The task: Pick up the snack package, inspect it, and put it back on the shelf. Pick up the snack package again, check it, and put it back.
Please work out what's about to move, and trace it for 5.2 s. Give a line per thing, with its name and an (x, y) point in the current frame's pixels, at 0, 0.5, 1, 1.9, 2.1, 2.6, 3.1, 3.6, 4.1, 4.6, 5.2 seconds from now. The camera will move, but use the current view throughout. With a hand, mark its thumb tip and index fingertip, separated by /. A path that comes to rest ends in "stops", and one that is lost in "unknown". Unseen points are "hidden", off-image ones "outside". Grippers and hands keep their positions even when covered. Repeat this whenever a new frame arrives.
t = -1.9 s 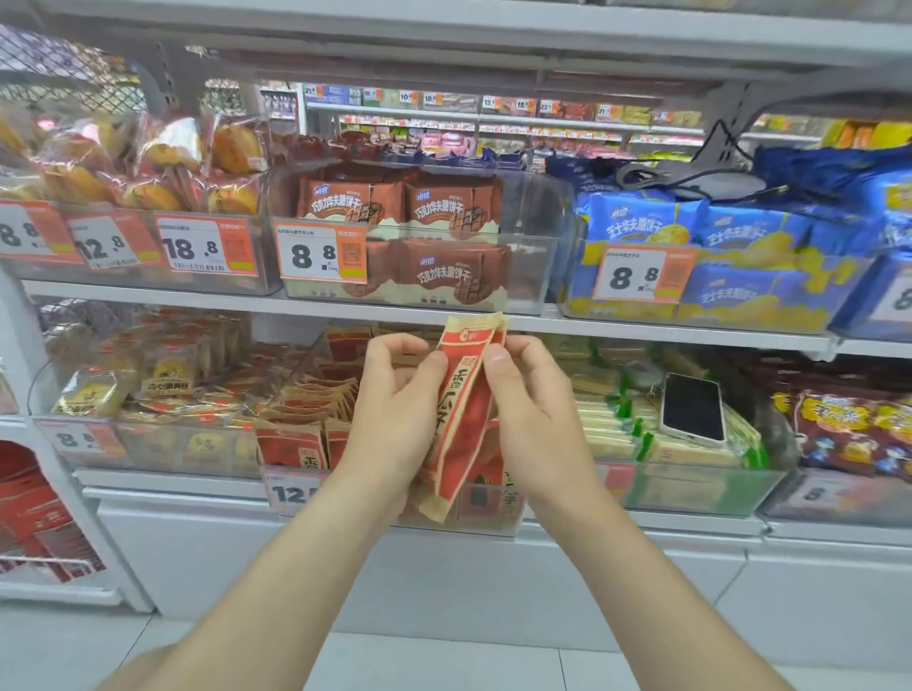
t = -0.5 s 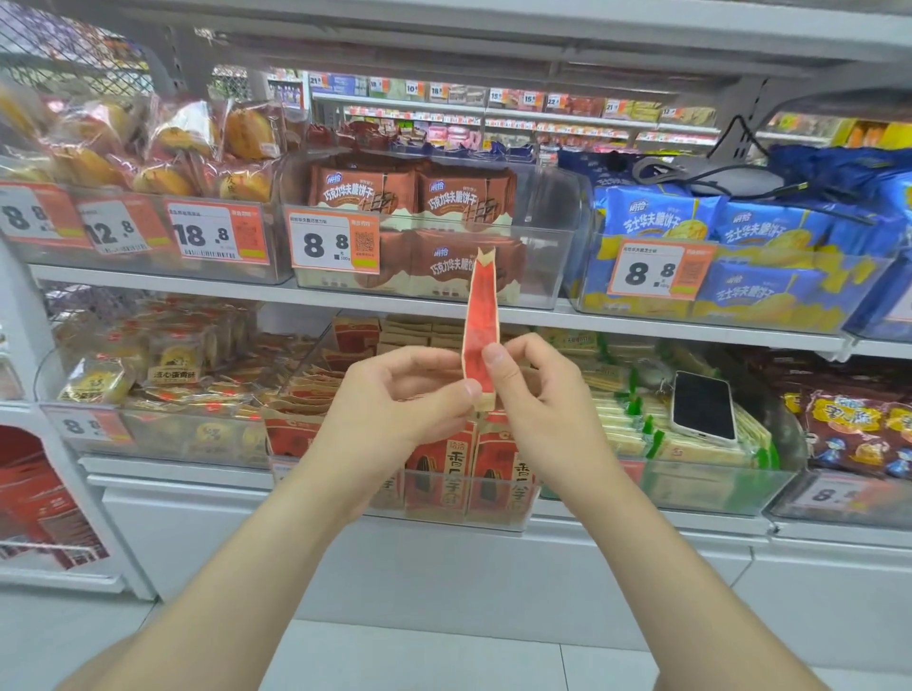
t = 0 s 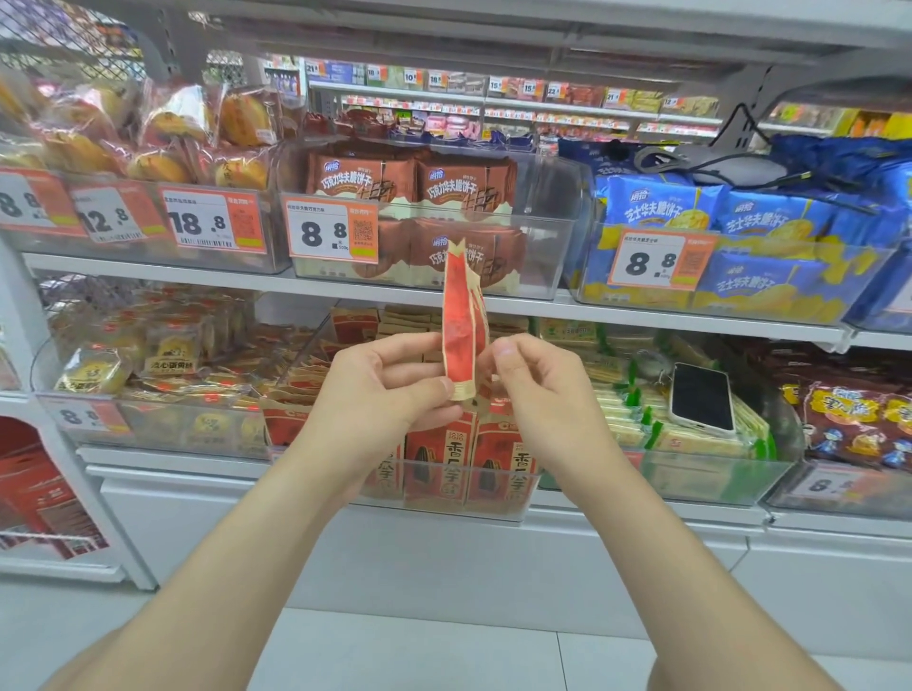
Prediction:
red and tan sunflower seed packet: (462, 319) (452, 313) (441, 375) (478, 410) (471, 422) (474, 429) (426, 382) (451, 352) (462, 358) (438, 336) (455, 339)
left hand: (455, 387)/(455, 344) (436, 367)/(441, 341) (420, 341)/(455, 364) (438, 373)/(424, 352) (481, 370)/(456, 374) (460, 371)/(469, 388) (419, 350)/(406, 376) (476, 396)/(428, 401) (459, 408)/(444, 403) (469, 370)/(432, 387) (466, 377)/(445, 374)
right hand: (492, 342)/(474, 371) (496, 373)/(512, 333) (477, 440)/(458, 407) (514, 355)/(489, 362) (496, 357)/(478, 374) (511, 344)/(500, 383) (454, 404)/(437, 404) (466, 373)/(461, 392) (476, 363)/(470, 396) (471, 375)/(450, 380) (483, 366)/(473, 393)

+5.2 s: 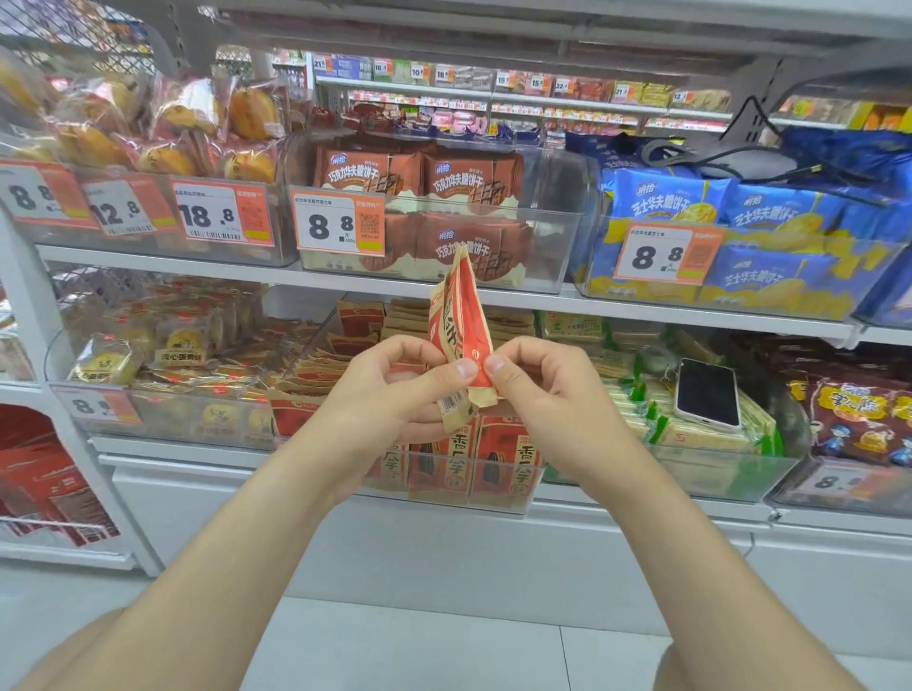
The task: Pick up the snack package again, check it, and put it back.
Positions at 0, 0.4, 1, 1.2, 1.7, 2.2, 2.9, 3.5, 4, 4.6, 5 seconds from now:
red and tan sunflower seed packet: (460, 331) (447, 414) (470, 433) (465, 431) (474, 448) (462, 421) (461, 341) (463, 344) (406, 329) (382, 403) hidden
left hand: (471, 368)/(451, 366) (465, 347)/(450, 367) (474, 375)/(482, 387) (466, 378)/(449, 394) (478, 400)/(477, 409) (439, 361)/(443, 376) (422, 342)/(441, 348) (417, 353)/(438, 345) (370, 400)/(379, 402) (372, 401)/(376, 380) (360, 403)/(375, 384)
right hand: (488, 357)/(478, 384) (451, 407)/(481, 452) (493, 381)/(491, 411) (485, 367)/(480, 352) (478, 359)/(495, 357) (525, 339)/(510, 373) (491, 358)/(477, 381) (485, 332)/(522, 286) (421, 336)/(435, 288) (413, 370)/(391, 363) (389, 376)/(395, 406)

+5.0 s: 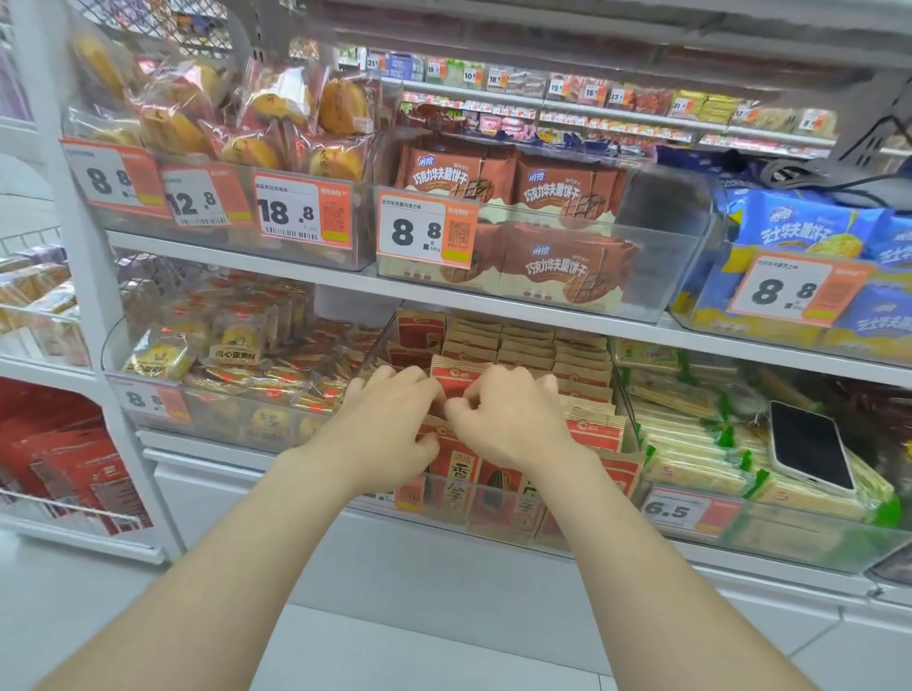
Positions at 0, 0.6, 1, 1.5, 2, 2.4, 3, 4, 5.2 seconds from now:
red and tan sunflower seed packet: (455, 382) (457, 392) (498, 320) (594, 405) (612, 441) (614, 454) (546, 377) (587, 339) (551, 349)
left hand: (432, 428)/(445, 406) (448, 416)/(459, 415) (450, 381)/(453, 401) (600, 343)/(609, 360) (648, 356)/(627, 377) (617, 375)/(635, 406) (533, 315)/(547, 346) (564, 397)/(585, 405) (524, 381)/(551, 366)
right hand: (464, 399)/(468, 434) (482, 374)/(472, 370) (551, 299)/(540, 278) (653, 345)/(640, 302) (651, 358)/(626, 366) (659, 361)/(642, 388) (562, 416)/(577, 408) (610, 357)/(577, 400) (597, 428)/(585, 406)

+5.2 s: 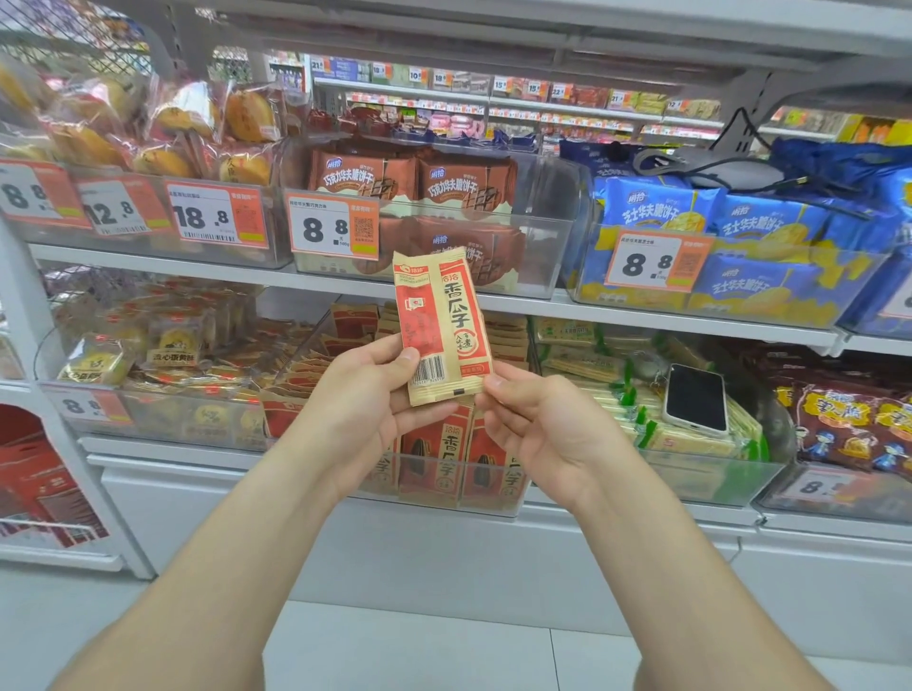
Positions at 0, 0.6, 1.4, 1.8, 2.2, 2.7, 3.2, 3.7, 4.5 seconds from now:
red and tan sunflower seed packet: (442, 325) (419, 370) (469, 424) (496, 435) (511, 426) (502, 427) (462, 402) (456, 379) (452, 363)
left hand: (415, 354)/(440, 340) (375, 331)/(410, 338) (437, 350)/(469, 360) (448, 362)/(430, 351) (507, 372)/(468, 374) (468, 371)/(478, 379) (432, 338)/(439, 345) (482, 378)/(450, 417) (471, 386)/(477, 395)
right hand: (480, 389)/(476, 373) (486, 394)/(478, 409) (505, 360)/(486, 368) (511, 361)/(501, 375) (510, 361)/(517, 383) (515, 340)/(501, 386) (482, 355)/(464, 373) (492, 366)/(478, 388) (487, 346)/(475, 382)

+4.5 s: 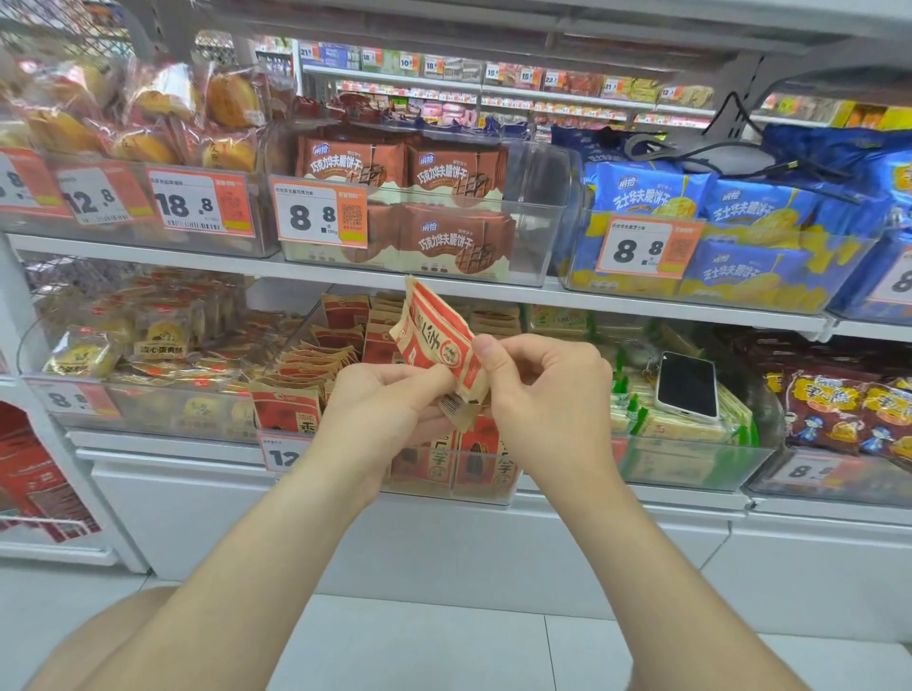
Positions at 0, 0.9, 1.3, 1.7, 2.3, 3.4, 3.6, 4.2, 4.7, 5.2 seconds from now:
red and tan sunflower seed packet: (442, 350) (451, 333) (458, 333) (443, 420) (449, 443) (389, 327) (377, 341) (372, 359) hidden hidden
left hand: (462, 373)/(468, 383) (467, 354)/(448, 381) (466, 361)/(433, 349) (475, 349)/(451, 362) (482, 360)/(499, 379) (363, 378)/(372, 385) (361, 387)/(373, 385) (359, 361)/(371, 367) (356, 364)/(365, 354) (377, 416)/(375, 371)
right hand: (477, 332)/(466, 369) (473, 373)/(462, 377) (473, 385)/(474, 345) (474, 355)/(464, 386) (485, 340)/(464, 351) (415, 317)/(420, 310) (399, 334)/(390, 316) (386, 336)/(375, 330) (378, 352)/(377, 374) (386, 351)/(387, 339)

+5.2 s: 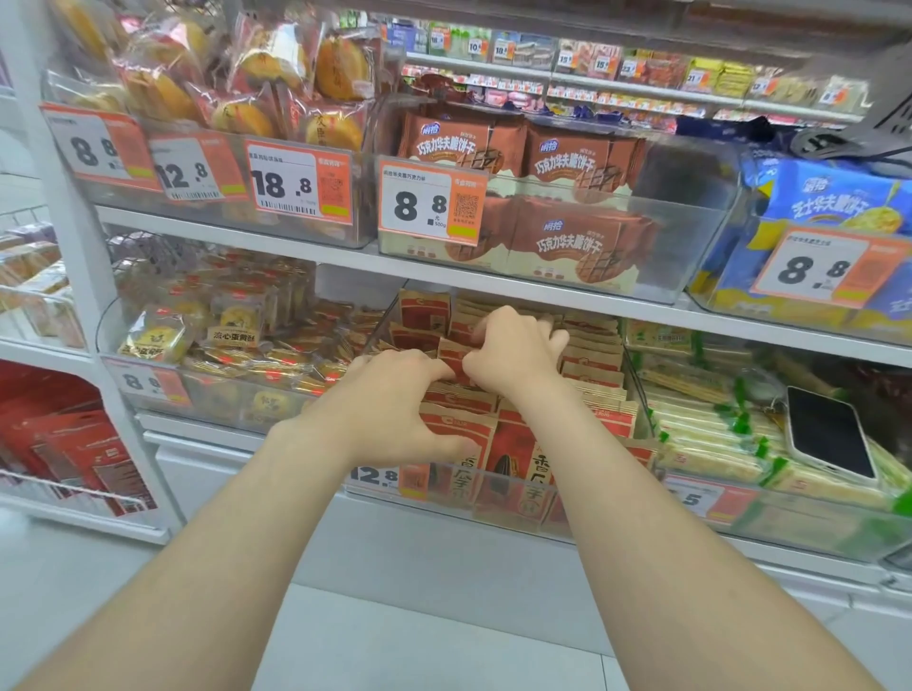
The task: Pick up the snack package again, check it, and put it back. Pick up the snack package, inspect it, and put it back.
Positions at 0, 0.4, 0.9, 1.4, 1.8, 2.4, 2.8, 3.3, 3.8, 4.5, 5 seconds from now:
red and tan sunflower seed packet: (457, 360) (468, 351) (584, 396) (612, 430) (630, 430) (586, 327) (636, 327) (601, 328) (580, 317) (568, 391) (598, 422)
left hand: (483, 444)/(469, 385) (484, 389)/(461, 374) (576, 297)/(580, 306) (629, 318)/(608, 334) (630, 328)/(642, 347) (568, 291)/(579, 318) (622, 389)/(633, 330) (580, 380)/(597, 326) (568, 359)/(564, 321) (542, 330)/(571, 338) (571, 342)/(594, 354)
right hand: (477, 362)/(476, 346) (494, 323)/(485, 316) (621, 275)/(640, 303) (649, 306)/(605, 335) (690, 316)/(648, 365) (597, 358)/(616, 352) (645, 336)/(630, 385) (637, 346)/(617, 384) (633, 390)/(637, 346) (585, 441)/(575, 417) (655, 365)/(618, 374)

